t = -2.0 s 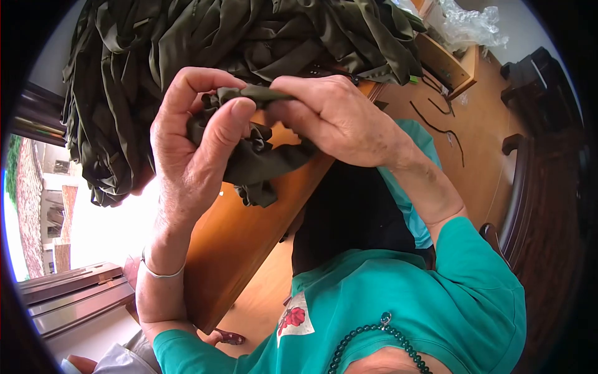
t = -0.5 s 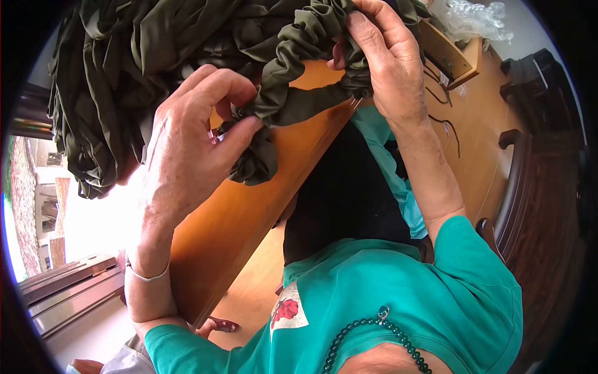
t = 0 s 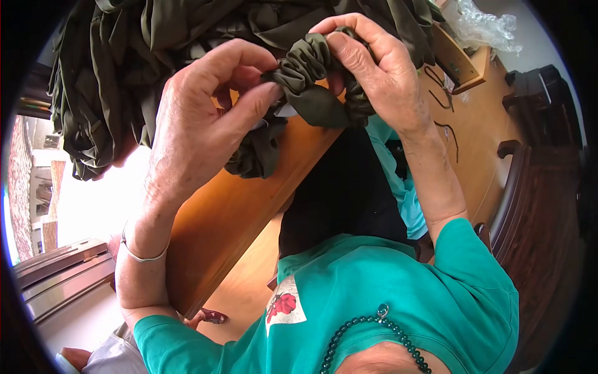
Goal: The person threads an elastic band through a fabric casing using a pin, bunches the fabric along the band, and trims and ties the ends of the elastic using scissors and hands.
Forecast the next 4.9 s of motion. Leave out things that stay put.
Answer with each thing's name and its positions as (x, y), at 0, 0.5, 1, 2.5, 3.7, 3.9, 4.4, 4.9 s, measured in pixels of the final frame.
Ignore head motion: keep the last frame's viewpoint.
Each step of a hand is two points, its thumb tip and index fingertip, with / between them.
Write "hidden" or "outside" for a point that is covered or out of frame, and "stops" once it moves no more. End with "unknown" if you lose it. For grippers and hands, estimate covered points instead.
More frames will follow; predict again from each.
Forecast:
olive green gathered fabric casing: (301, 93) (297, 90) (312, 84) (306, 91) (310, 84) (310, 92) (317, 93) (311, 96)
pale blue elastic band: (261, 122) (255, 145) (259, 140) (259, 137) (260, 135) (260, 132) (260, 128) (260, 133)
pink binder clip: (227, 135) (231, 157) (230, 151) (237, 154) (235, 150) (234, 149) (233, 139) (233, 144)
left hand: (270, 90)/(266, 68) (259, 78)/(261, 95) (246, 72)/(242, 102) (250, 82)/(255, 93) (238, 80)/(241, 89) (242, 83)/(246, 92) (236, 83)/(236, 91) (243, 88)/(244, 92)
right hand: (334, 36)/(318, 31) (327, 49)/(321, 23) (381, 43)/(381, 46) (347, 79)/(345, 52) (384, 64)/(385, 55) (373, 76)/(371, 64) (385, 94)/(373, 74) (361, 85)/(354, 70)

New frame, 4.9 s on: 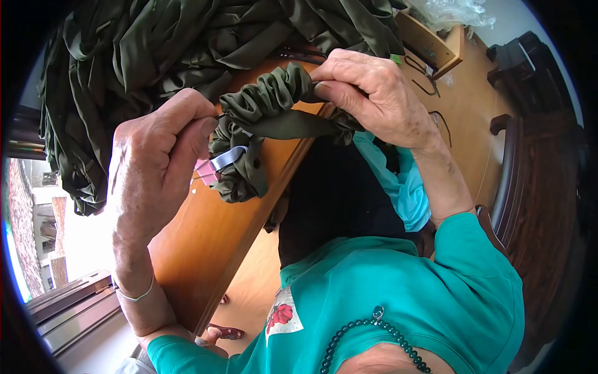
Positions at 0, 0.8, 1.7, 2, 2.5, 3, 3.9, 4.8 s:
olive green gathered fabric casing: (269, 114) (272, 116) (277, 110) (273, 120) (271, 120) (280, 115) (266, 133) (270, 142)
pale blue elastic band: (228, 157) (230, 155) (233, 153) (246, 150) (244, 149) (238, 146) (223, 161) (226, 160)
pink binder clip: (206, 171) (208, 168) (210, 168) (212, 167) (216, 164) (211, 165) (203, 173) (204, 167)
left hand: (204, 119)/(208, 122) (227, 120)/(227, 120) (220, 122)/(227, 125) (235, 121)/(241, 125) (235, 124)/(237, 129) (225, 125)/(229, 131) (203, 119)/(208, 118) (216, 126)/(216, 125)
right hand: (318, 93)/(311, 79) (326, 96)/(324, 70) (357, 73)/(350, 63) (309, 112)/(309, 79) (303, 105)/(297, 84) (342, 91)/(341, 78) (339, 88)/(333, 78) (294, 103)/(293, 92)

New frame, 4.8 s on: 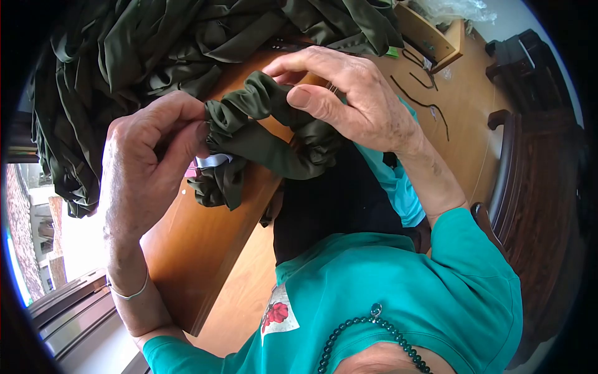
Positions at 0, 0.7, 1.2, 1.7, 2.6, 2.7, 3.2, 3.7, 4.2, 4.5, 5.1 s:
olive green gathered fabric casing: (260, 140) (250, 132) (266, 118) (257, 132) (260, 130) (266, 128) (258, 149) (263, 136) (281, 130) (282, 143) (286, 149)
pale blue elastic band: (214, 161) (207, 163) (219, 150) (215, 155) (208, 153) (210, 152) (214, 157) (217, 151) (228, 147) (233, 152) (244, 150)
pink binder clip: (192, 169) (187, 171) (195, 161) (194, 161) (189, 155) (189, 154) hidden hidden hidden hidden hidden
metal safety pin: hidden hidden (209, 116) (207, 116) (203, 115) (207, 116) (214, 118) (222, 121) (248, 115) (248, 120) (249, 129)
left hand: (203, 124)/(203, 123) (199, 115)/(201, 111) (189, 123)/(190, 121) (197, 124)/(206, 120) (187, 125)/(198, 115) (186, 124)/(197, 116) (206, 125)/(211, 118) (202, 125)/(210, 117) (212, 129)/(230, 115) (217, 136)/(232, 123) (231, 132)/(228, 128)
right hand: (285, 98)/(285, 87) (276, 114)/(281, 81) (332, 96)/(321, 73) (285, 112)/(277, 90) (292, 96)/(289, 81) (307, 85)/(299, 72) (265, 135)/(257, 96) (299, 117)/(295, 98) (329, 101)/(322, 85) (322, 113)/(287, 90) (285, 122)/(289, 109)

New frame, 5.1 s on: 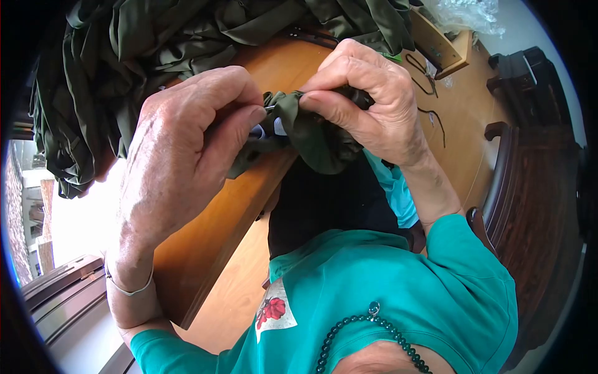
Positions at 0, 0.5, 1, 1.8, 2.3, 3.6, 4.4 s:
olive green gathered fabric casing: (304, 133) (300, 141) (312, 145) (280, 126) (301, 114) (257, 99) (298, 139)
pale blue elastic band: (260, 130) (249, 128) (261, 131) (226, 130) (233, 122) (240, 91) (249, 88)
pink binder clip: hidden hidden (243, 103) (230, 106) (222, 108) (198, 119) (225, 111)
metal safety pin: (268, 108) (282, 99) (278, 106) (240, 95) (218, 88) (213, 86) (178, 82)
left hand: (248, 109)/(245, 105) (239, 106)/(251, 96) (246, 110)/(261, 101) (228, 96)/(232, 94) (204, 84)/(211, 100) (194, 81)/(198, 102) (156, 71)/(165, 88)
right hand: (304, 105)/(310, 93) (318, 128)/(320, 110) (337, 128)/(327, 109) (312, 124)/(313, 70) (363, 127)/(357, 94) (305, 90)/(317, 84) (316, 111)/(308, 100)

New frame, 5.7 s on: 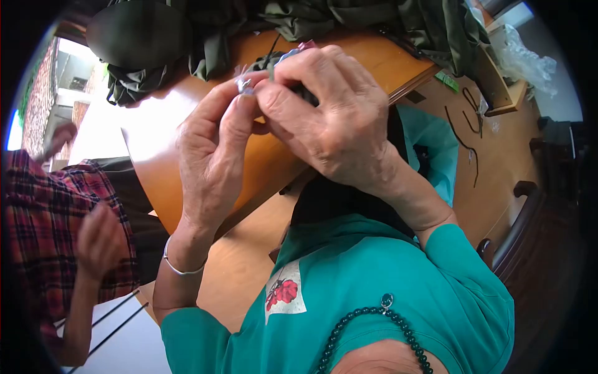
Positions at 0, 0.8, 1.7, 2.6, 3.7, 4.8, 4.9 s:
olive green gathered fabric casing: (290, 79) (235, 90) (242, 119) (256, 131) (209, 143) (213, 148) (214, 147)
pale blue elastic band: (247, 87) (204, 73) (233, 95) (247, 108) (208, 118) (191, 99) (193, 100)
pink binder clip: (306, 47) (295, 135) stops
metal safety pin: (245, 85) hidden (196, 71) (239, 63) (187, 65) (181, 84) (186, 84)
left hand: (248, 94)/(265, 76) (199, 78)/(218, 79) (184, 69)/(204, 77) (212, 75)/(236, 48) (166, 91)/(186, 87) stops
right hand: (276, 102)/(271, 88) (236, 130)/(226, 79) (277, 88)/(276, 63) (275, 69)/(257, 49) (241, 72)/(172, 79) (206, 87)/(197, 81) (207, 88)/(200, 83)

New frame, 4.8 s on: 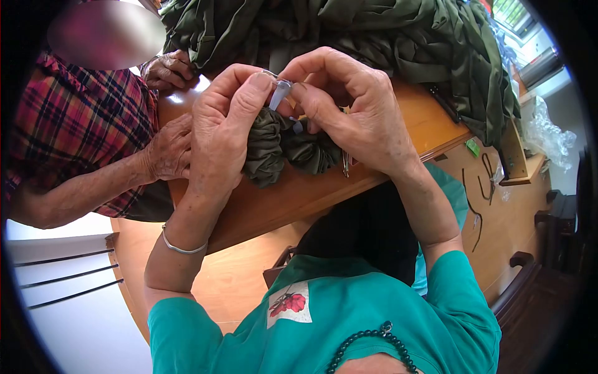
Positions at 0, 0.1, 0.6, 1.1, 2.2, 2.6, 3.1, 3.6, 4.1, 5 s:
olive green gathered fabric casing: (285, 148) (287, 147) (283, 156) (279, 158) (292, 159) (260, 116) (316, 56) (349, 21) (338, 12) hidden
pale blue elastic band: (279, 96) (281, 98) (289, 105) hidden (295, 111) (250, 68) (311, 21) (353, 8) (341, 2) hidden
pink binder clip: (347, 159) (347, 159) (347, 159) (347, 159) (347, 159) (347, 159) (347, 159) (382, 42) (370, 44) hidden
metal safety pin: (276, 79) (280, 81) (283, 98) hidden (292, 79) (242, 39) outside outside hidden hidden
left hand: (266, 77)/(277, 83) (265, 76)/(277, 84) (270, 83)/(271, 106) (276, 87)/(271, 107) (282, 93)/(289, 95) (243, 64)/(238, 34) (304, 16)/(306, 11) outside outside (275, 92)/(283, 98)
right hand: (298, 92)/(288, 82) (299, 92)/(290, 85) (284, 108)/(289, 94) (292, 107)/(303, 102) (301, 100)/(304, 91) (258, 50)/(248, 20) (319, 9)/outside outside (368, 2)/outside (316, 112)/(321, 75)

